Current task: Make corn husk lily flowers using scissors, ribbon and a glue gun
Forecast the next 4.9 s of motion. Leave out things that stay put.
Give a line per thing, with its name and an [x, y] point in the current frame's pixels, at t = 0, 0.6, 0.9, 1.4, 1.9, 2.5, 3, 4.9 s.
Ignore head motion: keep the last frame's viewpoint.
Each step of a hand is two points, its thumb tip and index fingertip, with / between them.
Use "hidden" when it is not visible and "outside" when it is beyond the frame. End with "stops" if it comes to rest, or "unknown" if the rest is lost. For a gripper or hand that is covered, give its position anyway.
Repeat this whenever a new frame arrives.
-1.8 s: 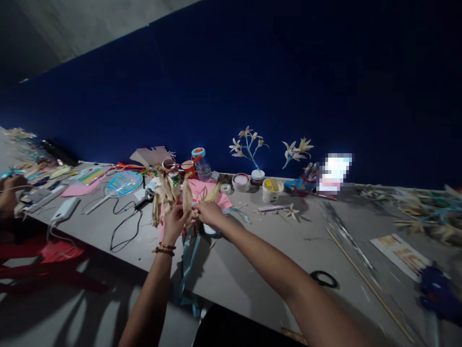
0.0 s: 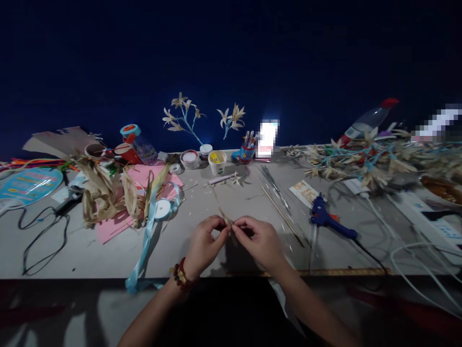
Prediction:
long thin wooden stick: [283, 216] [283, 216] [283, 216] [283, 216] [283, 216] [283, 216] [279, 212] [246, 225]
pale corn husk strip: [227, 221] [225, 217] [225, 217] [290, 206] [239, 228] [240, 212] [237, 212] [238, 206]
narrow corn husk sliver: hidden hidden hidden [176, 202] [181, 196] [186, 199] stops
left hand: [229, 227]/[228, 232] [225, 227]/[226, 233] [224, 231]/[224, 236] [176, 207]/[177, 211] [204, 209]/[204, 216] [233, 234]/[230, 244] [226, 232]/[226, 235] [224, 222]/[224, 223]
right hand: [235, 227]/[232, 229] [231, 227]/[230, 230] [230, 230]/[229, 232] [294, 201]/[298, 204] [244, 222]/[245, 224] [231, 229]/[234, 230] [270, 213]/[270, 213] [246, 233]/[246, 228]

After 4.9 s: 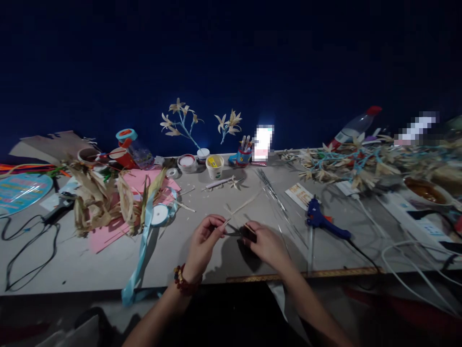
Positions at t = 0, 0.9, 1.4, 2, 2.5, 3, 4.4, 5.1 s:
long thin wooden stick: [245, 228] [233, 213] [236, 210] [324, 210] [233, 227] [235, 231] [247, 250] [246, 250]
pale corn husk strip: [238, 210] [233, 217] [227, 212] [219, 195] [239, 217] [242, 217] [235, 234] [235, 233]
left hand: [224, 226]/[224, 228] [218, 228]/[218, 231] [219, 216]/[221, 218] [205, 209]/[205, 212] [226, 225]/[224, 228] [228, 228]/[226, 235] [229, 235]/[228, 239] [226, 242]/[225, 245]
right hand: [245, 236]/[245, 232] [232, 218]/[229, 218] [231, 210]/[227, 213] [318, 204]/[311, 199] [229, 223]/[228, 235] [230, 229]/[234, 244] [241, 229]/[243, 252] [240, 238]/[248, 259]

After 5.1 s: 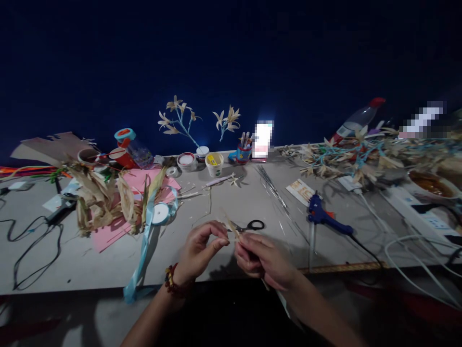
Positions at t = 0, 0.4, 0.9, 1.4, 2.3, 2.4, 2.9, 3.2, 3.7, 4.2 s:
long thin wooden stick: [245, 248] [257, 243] [248, 232] [243, 238] [252, 231] [251, 229] [236, 240] stops
pale corn husk strip: [234, 231] [238, 239] [241, 232] [242, 227] [244, 228] [243, 228] [244, 230] [234, 236] [234, 234] [235, 232]
left hand: [225, 240]/[225, 243] [220, 240]/[218, 244] [221, 242]/[220, 245] [235, 236]/[232, 240] [233, 241]/[231, 246] [232, 240]/[230, 246] [230, 241]/[232, 246] stops
right hand: [239, 235]/[247, 257] [256, 232]/[266, 255] [240, 230]/[238, 237] [231, 241]/[234, 246] [238, 232]/[240, 240] [238, 232]/[240, 240] [233, 237]/[238, 257] [237, 234]/[235, 254] [234, 235]/[238, 254] [233, 236]/[239, 260]

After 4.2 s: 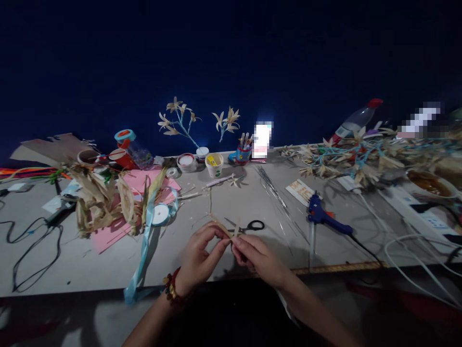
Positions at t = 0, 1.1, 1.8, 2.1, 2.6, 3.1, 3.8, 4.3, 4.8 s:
black-handled scissors: [245, 229] [245, 229] [245, 229] [245, 229] [245, 229] [245, 229] [244, 231] [244, 232] [258, 231]
long thin wooden stick: [237, 240] [248, 245] [239, 241] [240, 243] [265, 249] [284, 220] stops
pale corn husk strip: [235, 232] [237, 236] [240, 233] [237, 234] [241, 237] [234, 227] [238, 219] [216, 219] [212, 214]
left hand: [227, 240]/[228, 243] [224, 239]/[223, 243] [228, 238]/[227, 240] [229, 240]/[228, 244] [226, 239]/[224, 243] [225, 235]/[223, 236] [233, 237]/[232, 234] [219, 226]/[215, 225] [214, 216]/[210, 219]
right hand: [234, 236]/[239, 260] [240, 233]/[246, 255] [237, 238]/[239, 252] [234, 236]/[241, 258] [257, 229]/[269, 254] [272, 214]/[268, 219] [234, 228]/[237, 234] [258, 238]/[253, 227] [261, 235]/[261, 232]

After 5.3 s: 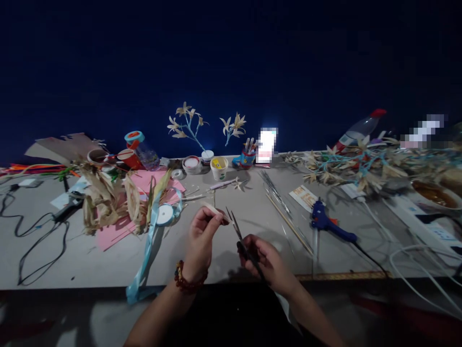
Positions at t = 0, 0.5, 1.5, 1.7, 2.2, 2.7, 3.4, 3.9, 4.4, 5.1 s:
black-handled scissors: [243, 245] [243, 245] [234, 242] [235, 240] [252, 245] [263, 256] [264, 257] [264, 255] [263, 244] [257, 208]
pale corn husk strip: [214, 211] [215, 211] [207, 210] [209, 211] [213, 209] [221, 217] [221, 217] [221, 217] [224, 214] [240, 216]
left hand: [221, 214]/[219, 219] [222, 216]/[220, 220] [219, 214]/[213, 219] [220, 214]/[215, 219] [219, 213]/[216, 217] [227, 218]/[222, 223] [227, 219]/[222, 225] [228, 220]/[224, 224] [231, 223]/[231, 227] [243, 238]/[240, 244]
right hand: [241, 262]/[243, 254] [241, 260]/[245, 256] [232, 256]/[234, 251] [231, 252]/[234, 248] [250, 255]/[252, 250] [266, 270]/[279, 261] [262, 271]/[276, 260] [261, 269]/[275, 260] [263, 262]/[267, 252] [238, 225]/[248, 216]

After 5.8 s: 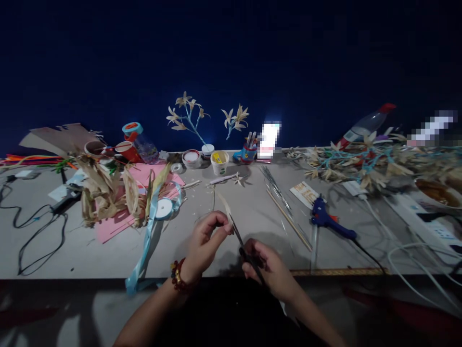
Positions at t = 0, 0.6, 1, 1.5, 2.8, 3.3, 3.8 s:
black-handled scissors: [245, 252] [243, 247] [242, 246] [242, 246] [260, 217] [253, 215] [257, 215]
pale corn husk strip: [227, 210] [227, 207] [227, 205] [225, 203] [234, 231] stops
right hand: [239, 264]/[247, 262] [236, 256]/[245, 257] [234, 256]/[245, 256] [232, 257]/[246, 256] [247, 231]/[254, 224] [237, 233]/[247, 222] [236, 230]/[245, 223]

